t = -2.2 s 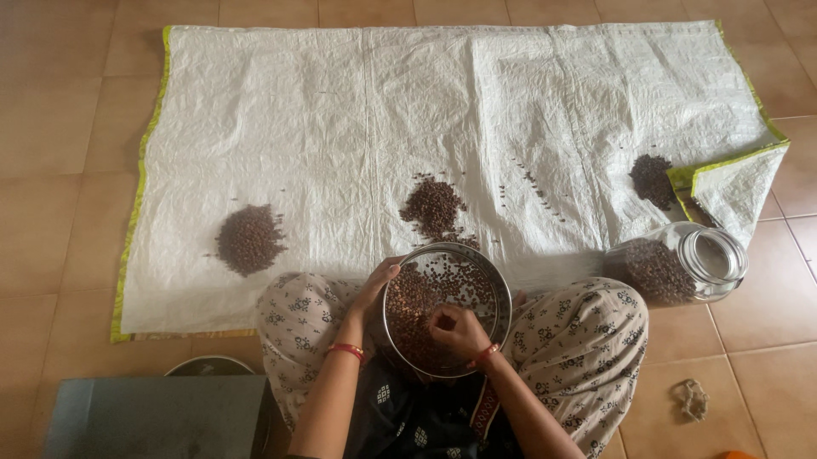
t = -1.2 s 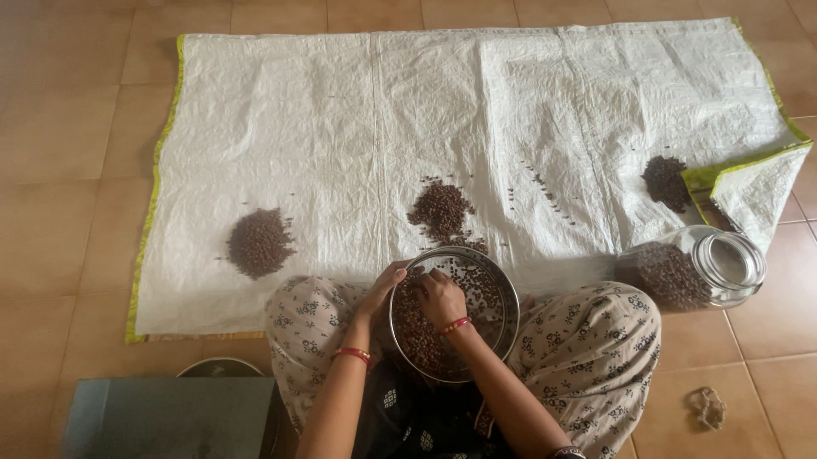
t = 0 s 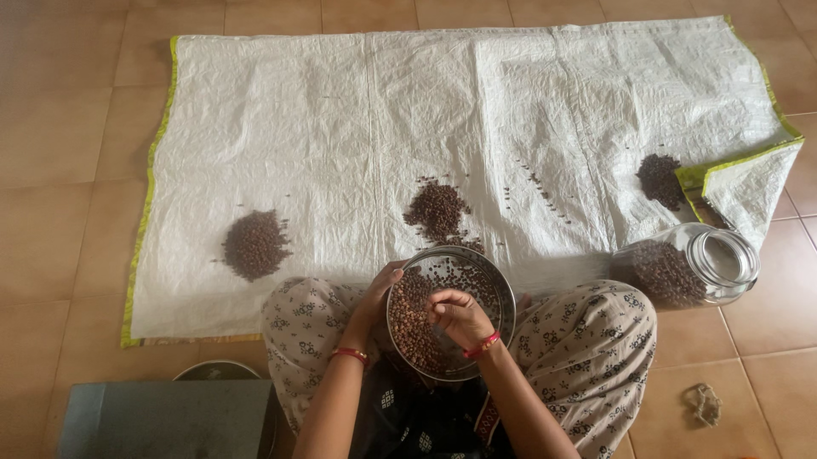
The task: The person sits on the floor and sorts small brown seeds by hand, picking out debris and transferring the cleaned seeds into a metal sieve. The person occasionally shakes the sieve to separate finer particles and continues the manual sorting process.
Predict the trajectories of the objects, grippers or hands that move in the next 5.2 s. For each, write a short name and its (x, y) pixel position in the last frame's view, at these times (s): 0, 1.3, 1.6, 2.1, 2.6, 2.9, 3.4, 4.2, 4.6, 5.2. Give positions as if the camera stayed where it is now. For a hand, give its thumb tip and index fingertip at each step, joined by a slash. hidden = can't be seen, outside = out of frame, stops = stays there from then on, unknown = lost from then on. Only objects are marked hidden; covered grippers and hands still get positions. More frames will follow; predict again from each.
batch of small brown seeds: (424, 314) (431, 312) (432, 313) (432, 308) (433, 313) (435, 307) (433, 308) (434, 306) (440, 304) (438, 300)
right hand: (441, 305)/(435, 299) (476, 304)/(471, 297) (465, 359)/(460, 366) (469, 329)/(458, 313) (462, 366)/(455, 368) (434, 353)/(418, 345) (470, 317)/(461, 311) (469, 318)/(459, 304) (451, 352)/(430, 354) (451, 335)/(438, 325)

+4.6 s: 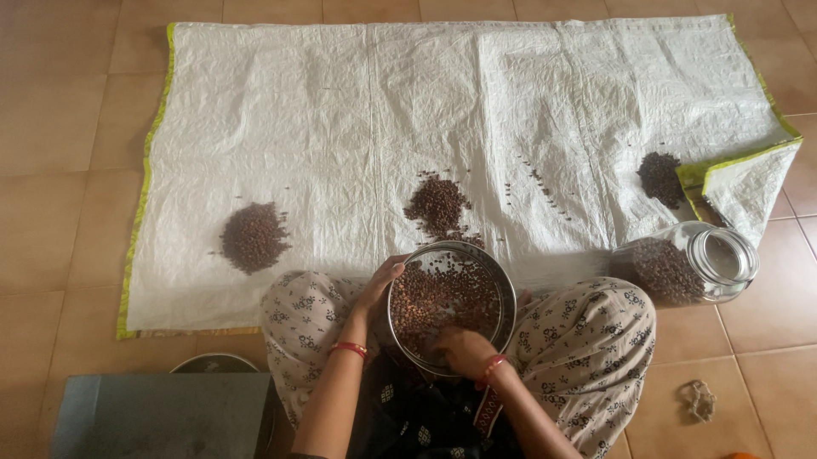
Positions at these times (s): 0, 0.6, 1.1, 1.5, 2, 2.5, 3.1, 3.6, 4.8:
right hand: (451, 349)/(430, 350) (451, 332)/(438, 322) (443, 309)/(436, 289) (425, 345)/(412, 338) (435, 308)/(429, 286) (434, 295)/(431, 268) (453, 277)/(459, 254) (411, 294)/(402, 268) (467, 285)/(464, 280)

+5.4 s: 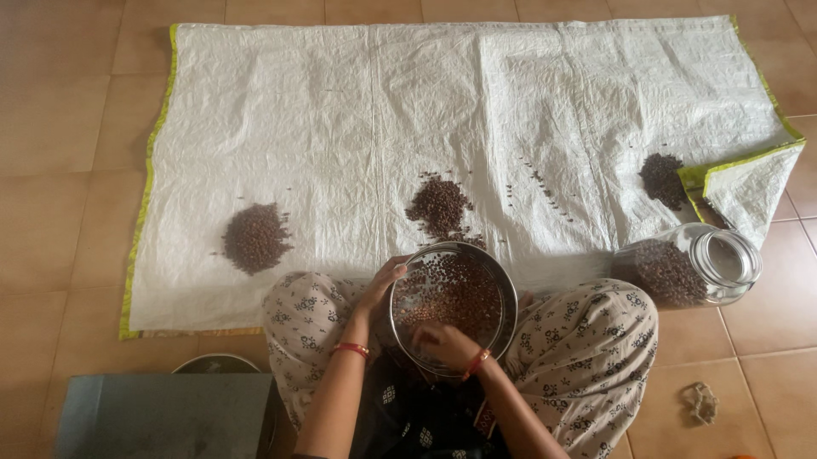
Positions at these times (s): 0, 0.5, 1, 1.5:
right hand: (422, 345)/(417, 343) (485, 304)/(480, 295) (473, 314)/(466, 305) (429, 353)/(415, 336)

